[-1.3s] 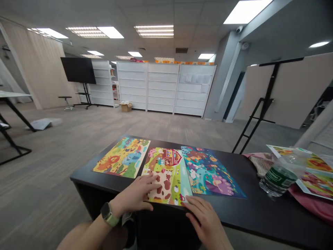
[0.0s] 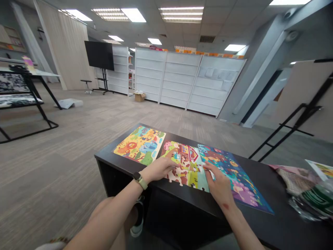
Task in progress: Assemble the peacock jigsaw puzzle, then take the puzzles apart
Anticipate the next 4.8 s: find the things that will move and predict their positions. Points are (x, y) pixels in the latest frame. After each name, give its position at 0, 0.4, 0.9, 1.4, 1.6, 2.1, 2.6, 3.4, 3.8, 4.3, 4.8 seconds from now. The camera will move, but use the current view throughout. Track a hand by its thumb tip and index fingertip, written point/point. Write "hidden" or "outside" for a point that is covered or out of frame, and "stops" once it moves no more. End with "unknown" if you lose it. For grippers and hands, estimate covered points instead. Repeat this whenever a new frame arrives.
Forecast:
farm jigsaw puzzle with red barn: (183, 162) (180, 160) (183, 162) (189, 161) (190, 162) (186, 162) (190, 161) (205, 168) (205, 168) (202, 170) (202, 170)
left hand: (175, 167)/(180, 169) (186, 177)/(189, 167) (187, 180)/(192, 173) (194, 200)/(195, 168) (188, 198)/(190, 177) (191, 190)/(196, 185) (177, 177)/(187, 176) (186, 186)/(193, 182) (186, 182)/(194, 183) (180, 191)/(187, 189) (182, 175)/(189, 172)
right hand: (206, 171)/(201, 167) (189, 174)/(185, 170) (215, 188)/(208, 181) (199, 192)/(195, 176) (200, 188)/(194, 180) (209, 185)/(203, 179) (217, 183)/(211, 178) (234, 183)/(230, 181) (224, 220)/(215, 209) (219, 188)/(215, 181) (211, 194)/(206, 183)

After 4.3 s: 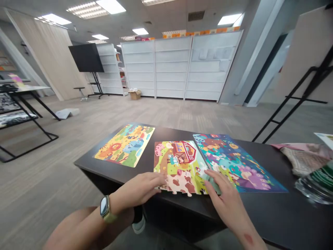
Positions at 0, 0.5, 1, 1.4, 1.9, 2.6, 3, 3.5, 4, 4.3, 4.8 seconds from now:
farm jigsaw puzzle with red barn: (180, 165) (180, 164) (179, 164) (178, 164) (179, 170) (183, 166) (183, 166) (181, 165) (180, 169) (179, 170) (177, 173)
left hand: (160, 190)/(169, 186) (162, 172)/(171, 167) (179, 183)/(187, 178) (193, 215)/(197, 189) (188, 223)/(186, 199) (169, 159)/(172, 155) (189, 197)/(193, 178) (190, 189)/(196, 181) (178, 183)/(187, 182) (181, 204)/(181, 184) (181, 212)/(185, 203)
right hand: (206, 180)/(204, 172) (197, 188)/(192, 177) (196, 185)/(191, 178) (198, 187)/(195, 175) (206, 214)/(193, 197) (213, 175)/(209, 171) (218, 175)/(216, 168) (203, 176)/(200, 171) (196, 212)/(189, 194) (199, 217)/(183, 205) (208, 172)/(203, 171)

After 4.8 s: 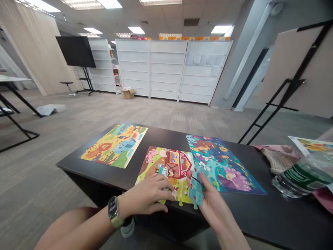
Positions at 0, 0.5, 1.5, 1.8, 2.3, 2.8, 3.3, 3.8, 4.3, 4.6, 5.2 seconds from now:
bunch of loose farm puzzle pieces: (197, 189) (194, 180) (199, 187) (190, 185) (171, 164) (166, 167) stops
green safari puzzle corner piece: hidden hidden hidden hidden (121, 164) (120, 162) (120, 161) (121, 151) (128, 156) (135, 151) (146, 151)
peacock puzzle edge pieces: hidden hidden hidden hidden hidden hidden (214, 181) (229, 171) (224, 176) (222, 177) (219, 177)
left hand: (170, 212)/(175, 203) (182, 162)/(184, 164) (193, 170)/(197, 166) (190, 169)/(190, 160) (184, 173)/(187, 163) (142, 157)/(146, 156) (128, 166)/(129, 158) (119, 143)/(116, 154) (122, 149)/(120, 154) (129, 157)/(130, 154) (139, 162)/(144, 153)
right hand: (198, 172)/(193, 170) (204, 167)/(202, 163) (197, 176)/(202, 162) (196, 179)/(199, 160) (202, 182)/(198, 172) (209, 186)/(208, 180) (217, 177)/(215, 179) (237, 173)/(234, 177) (227, 175)/(226, 172) (222, 177)/(221, 174) (219, 178)/(218, 173)

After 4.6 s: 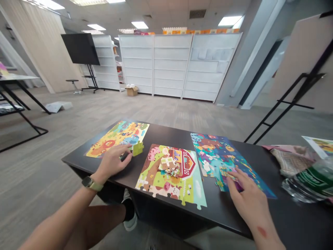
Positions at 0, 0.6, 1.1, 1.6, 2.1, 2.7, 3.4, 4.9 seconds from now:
farm jigsaw puzzle with red barn: (171, 172) (171, 172) (171, 172) (171, 172) (174, 172) (173, 172) (171, 171) (177, 166)
green safari puzzle corner piece: (137, 149) (148, 149) (139, 155) (129, 152) (126, 146) stops
peacock puzzle edge pieces: (228, 177) (224, 177) (224, 178) (221, 179) (233, 177) hidden hidden hidden
left hand: (131, 154)/(132, 152) (142, 159)/(146, 151) (134, 157)/(137, 160) (134, 155)/(136, 150) (156, 189)/(161, 158) (158, 182)/(165, 159) (162, 188)/(168, 191) (177, 157)/(181, 154)
right hand: (228, 177)/(226, 174) (224, 178)/(223, 173) (224, 179)/(223, 174) (218, 182)/(216, 175) (233, 179)/(231, 173) (184, 208)/(175, 192) (189, 202)/(186, 189) (214, 132)/(211, 133)

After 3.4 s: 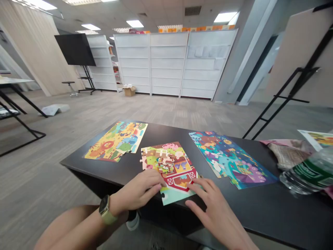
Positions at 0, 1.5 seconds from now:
left hand: (162, 186)/(167, 189) (175, 156)/(179, 153)
right hand: (189, 200)/(186, 187) (212, 130)/(209, 130)

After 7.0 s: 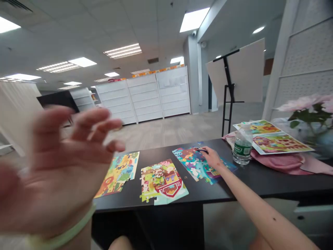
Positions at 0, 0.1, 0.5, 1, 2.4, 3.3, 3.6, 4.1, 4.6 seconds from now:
dark blue peacock puzzle corner pieces: (199, 150) (199, 149) (188, 149) (189, 156) hidden hidden hidden hidden hidden
right hand: (200, 151)/(200, 151) (200, 149)/(199, 149) (188, 149)/(188, 149) (194, 159)/(192, 160) (204, 148)/(205, 145) (210, 147)/(211, 144) (205, 153)/(206, 151) (204, 149)/(203, 141) (199, 154)/(198, 147)

